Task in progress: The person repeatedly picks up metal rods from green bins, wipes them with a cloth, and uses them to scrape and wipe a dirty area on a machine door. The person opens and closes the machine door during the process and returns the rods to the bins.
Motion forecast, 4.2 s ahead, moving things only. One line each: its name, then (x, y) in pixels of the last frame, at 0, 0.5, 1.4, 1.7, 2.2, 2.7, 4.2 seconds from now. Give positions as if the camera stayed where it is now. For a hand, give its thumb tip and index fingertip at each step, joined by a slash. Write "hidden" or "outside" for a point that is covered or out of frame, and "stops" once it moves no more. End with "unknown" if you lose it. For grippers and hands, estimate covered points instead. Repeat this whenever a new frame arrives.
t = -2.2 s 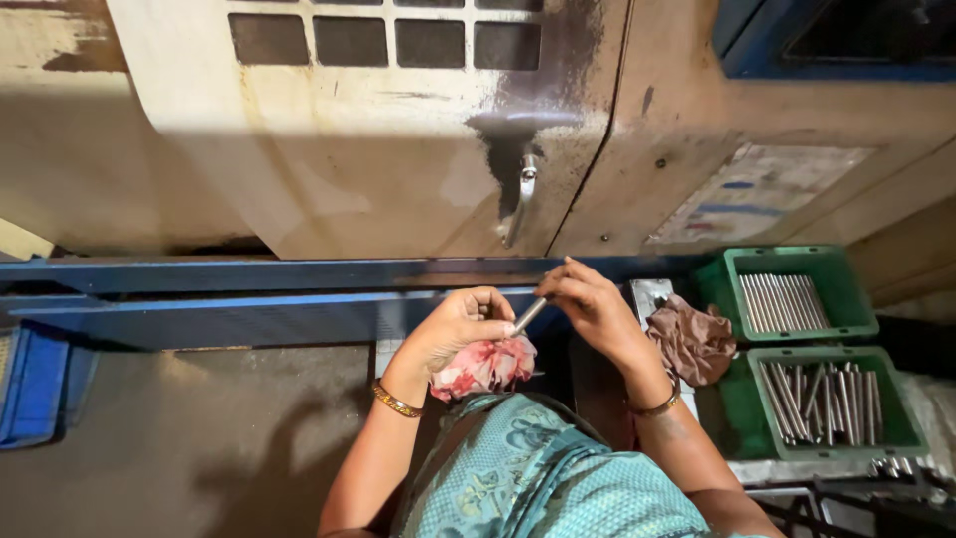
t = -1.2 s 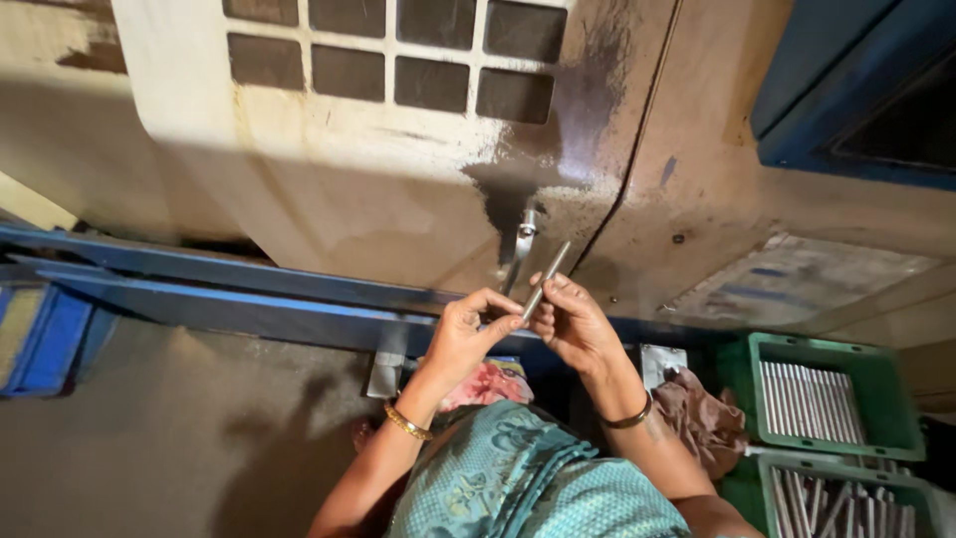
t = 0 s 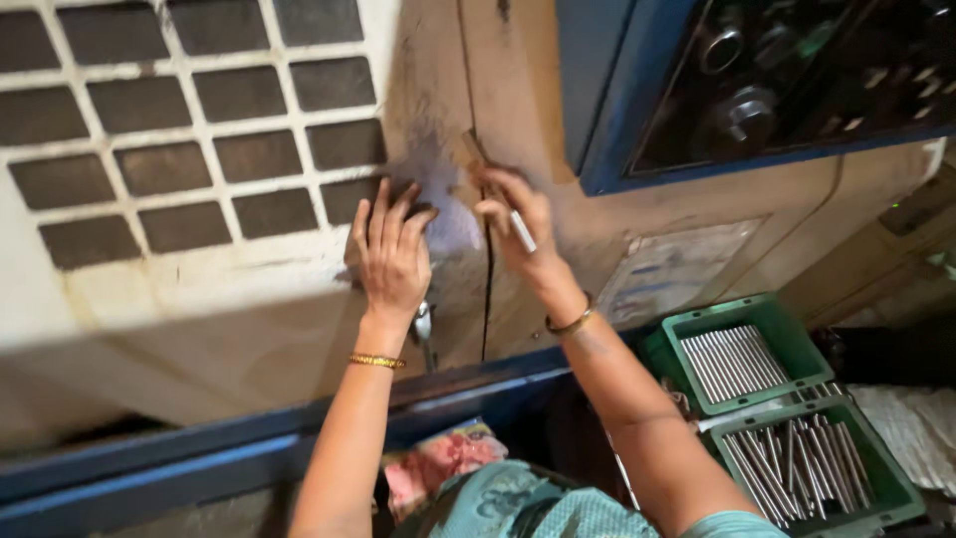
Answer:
steel rod: (500, 191) (467, 227) (490, 229) (491, 238) (498, 239) (485, 251) (413, 333)
cream sliding machine door with grid window: (239, 224) (239, 224) (239, 224) (217, 278) (174, 282) (120, 286) (120, 286)
left hand: (423, 231)/(431, 211) (428, 258)/(421, 215) (452, 304)/(456, 268) (440, 320)/(459, 279) unknown
right hand: (472, 200)/(481, 170) (437, 239)/(446, 208) (468, 233)/(476, 202) (466, 244)/(475, 213) (478, 245)/(480, 217) (495, 240)/(466, 239) (425, 324)/(425, 292)

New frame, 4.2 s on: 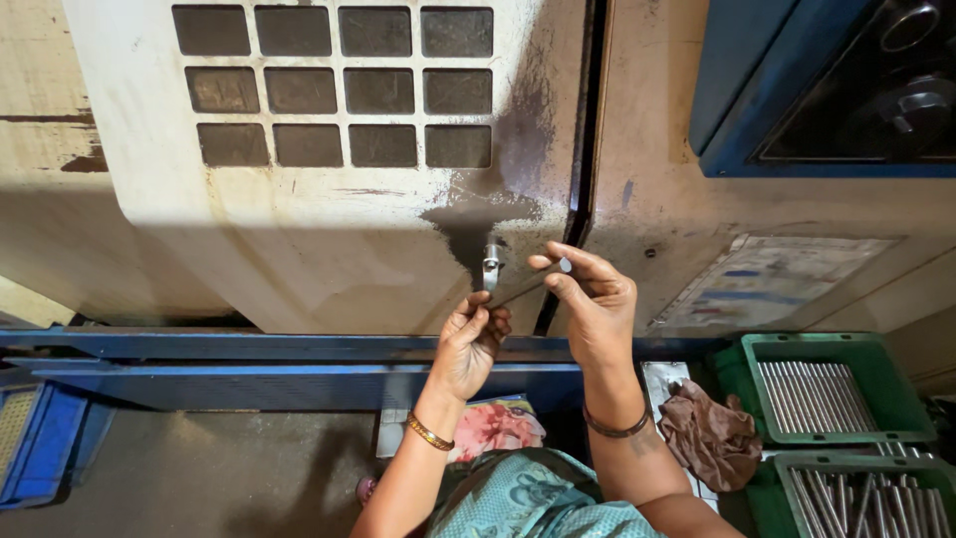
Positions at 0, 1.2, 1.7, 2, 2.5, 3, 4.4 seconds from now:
steel rod: (527, 287) (528, 290) (537, 290) (516, 295) (553, 282) (580, 198) (601, 213)
left hand: (482, 311)/(485, 296) (481, 312)/(490, 298) (508, 326)/(522, 309) (504, 327)/(525, 306) (483, 298)/(485, 293) (500, 212)/(514, 188) (538, 218)/(533, 171)
right hand: (549, 277)/(554, 246) (540, 277)/(551, 237) (568, 264)/(536, 282) (527, 265)/(502, 289) (564, 256)/(526, 278) (544, 196)/(568, 156) (569, 207)/(591, 172)

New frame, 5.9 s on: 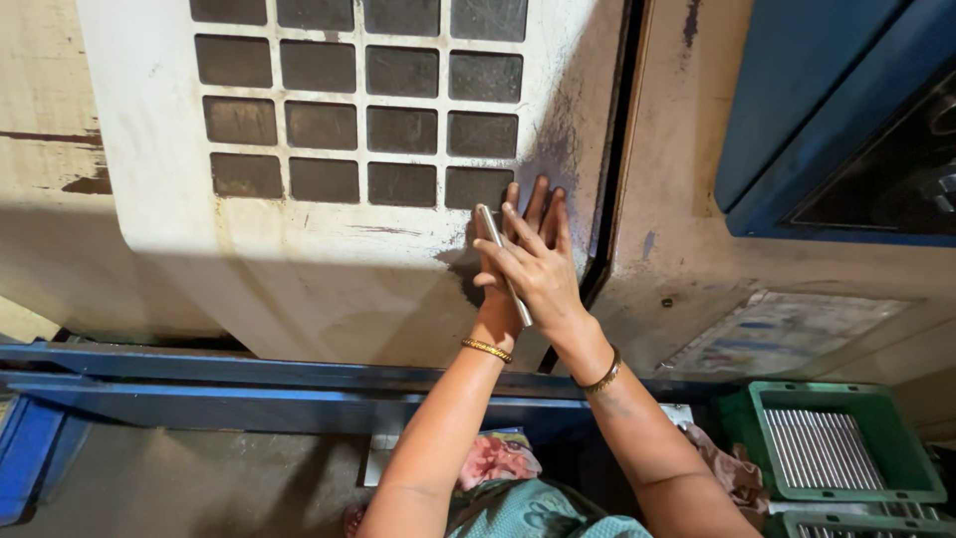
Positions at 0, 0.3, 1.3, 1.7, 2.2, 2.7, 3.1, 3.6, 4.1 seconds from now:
steel rod: (505, 265) (534, 269) (589, 209) (590, 206) (594, 208) (576, 207) (578, 210) (570, 214) (570, 217)
cream sliding machine door with grid window: (363, 188) (362, 189) (352, 156) (351, 154) (343, 150) stops
left hand: (481, 220)/(518, 182) (567, 243)/(557, 190) (525, 253)/(519, 213) (507, 266)/(515, 231) (473, 288)/(502, 244) (472, 282)/(502, 244) stops
right hand: (476, 279)/(479, 238) (500, 286)/(502, 248) (558, 203)/(575, 175) (560, 202)/(574, 174) (562, 200)/(580, 176) (551, 203)/(568, 174) (551, 204)/(567, 177) (546, 208)/(557, 186) (550, 210)/(554, 190)

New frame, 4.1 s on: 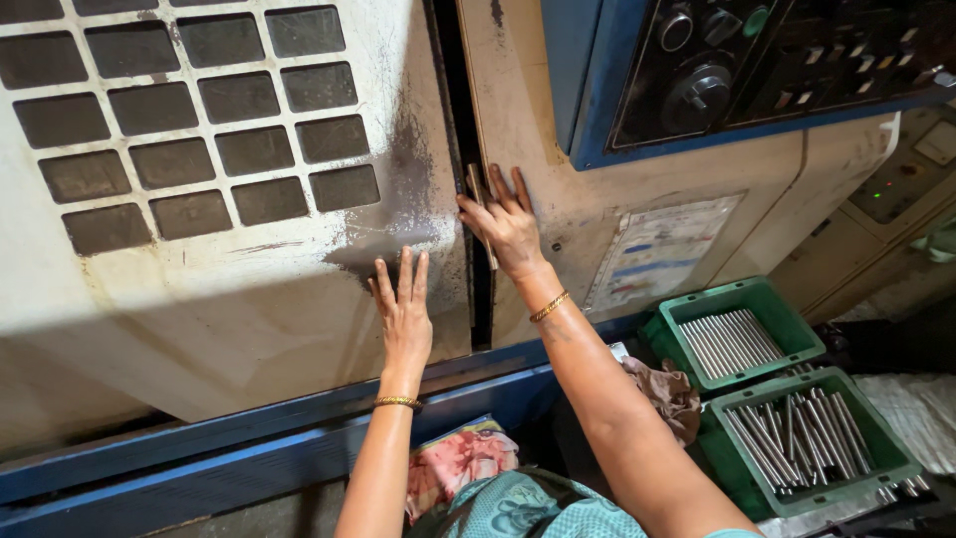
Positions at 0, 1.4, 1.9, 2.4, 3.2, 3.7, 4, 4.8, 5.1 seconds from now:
steel rod: (484, 217) (528, 233) (536, 230) (555, 224) (468, 215) (377, 265) (351, 272) (359, 259) (353, 261)
steel rod: hidden hidden hidden hidden (330, 209) (330, 209) (336, 224) (360, 226) (355, 227)
cream sliding machine door with grid window: (233, 208) (223, 238) (160, 251) (99, 268) (97, 287) (94, 310) stops
left hand: (407, 304)/(424, 255) (401, 329)/(420, 281) (350, 337)/(363, 292) (286, 348)/(292, 301) (299, 249)/(277, 214) (303, 245)/(256, 198) (313, 258)/(267, 213) (320, 267)/(273, 224) (319, 266)/(273, 224)
right hand: (463, 215)/(460, 196) (508, 224)/(509, 209) (517, 224)/(518, 208) (533, 218)/(533, 202) (449, 201)/(428, 206) (363, 218)/(348, 218) (342, 221)/(329, 213) (390, 204)/(362, 226) (380, 208)/(355, 227)

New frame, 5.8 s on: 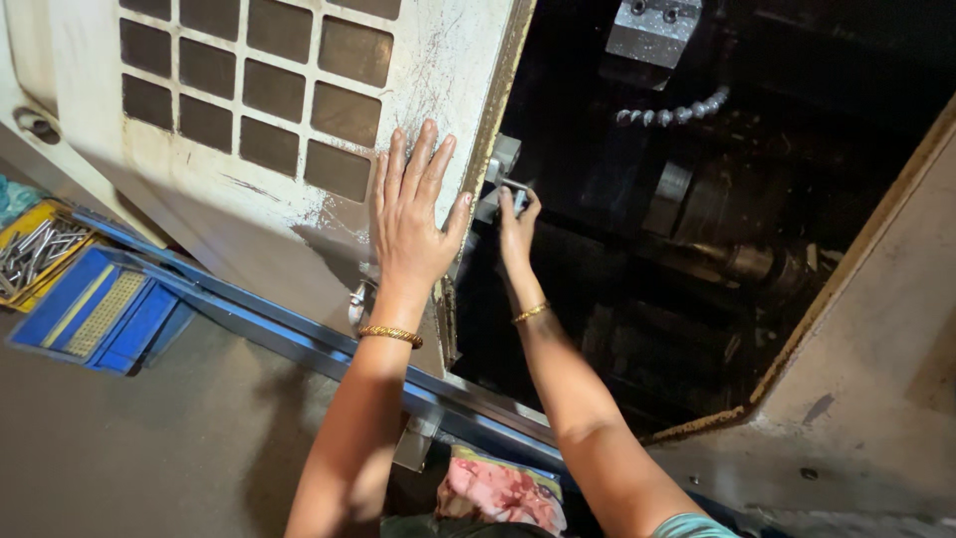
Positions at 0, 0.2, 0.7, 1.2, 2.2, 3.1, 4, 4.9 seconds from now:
steel rod: (514, 184) (511, 184) (508, 184) (510, 183) (556, 159) (556, 159) hidden hidden
steel rod: (520, 200) (500, 193) (497, 195) (497, 192) (574, 287) outside (714, 417) (671, 422)
cream sliding machine door with grid window: (254, 164) (254, 164) (254, 164) (254, 164) (254, 164) (409, 143) (462, 167) (570, 238)
left hand: (466, 197)/(451, 136) (460, 196)/(444, 133) (453, 196)/(435, 135) (452, 196)/(435, 134) (518, 181)/(503, 126) (428, 259)/(405, 234) (567, 332)/(525, 281) (618, 408)/(632, 357)
right hand: (503, 179)/(529, 176) (486, 171)/(526, 180) (480, 175)/(521, 183) (481, 175)/(520, 182) (567, 271)/(571, 256) outside (668, 424)/(656, 381) (654, 426)/(686, 395)

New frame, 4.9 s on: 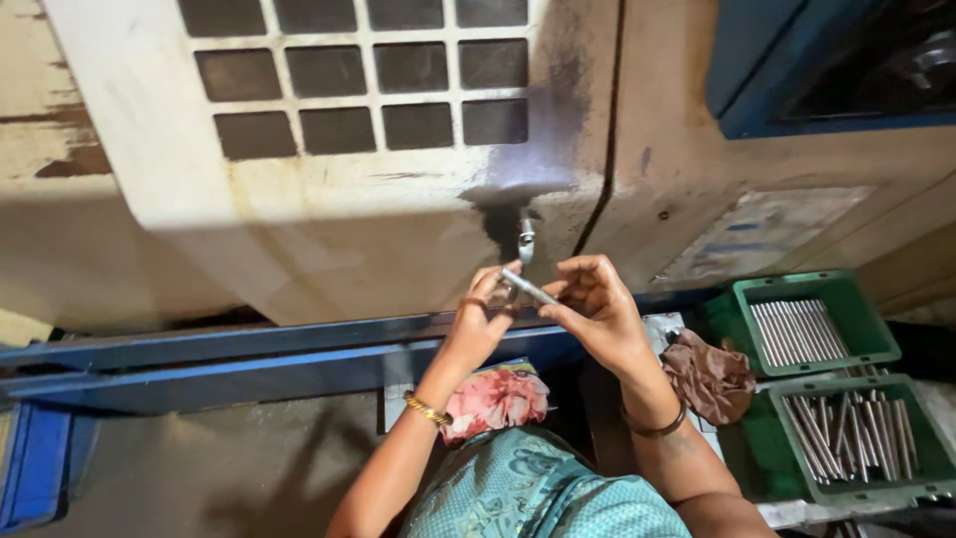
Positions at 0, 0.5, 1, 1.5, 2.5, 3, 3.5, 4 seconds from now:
steel rod: (530, 288) (492, 314) (497, 316) (499, 332) (503, 360) (510, 374) (509, 364) (545, 349)
left hand: (519, 310)/(511, 261) (511, 324)/(507, 309) (383, 298)/(358, 265) (368, 338)/(360, 320) (509, 377)/(488, 359) (505, 375)/(493, 372) (506, 362)/(500, 365) (533, 358)/(539, 343)
right hand: (547, 308)/(560, 269) (526, 329)/(534, 294) (526, 329)/(528, 290) (715, 388)/(738, 385) (497, 362)/(487, 355) (498, 376)/(490, 367) (503, 367)/(495, 361) (535, 358)/(525, 348)

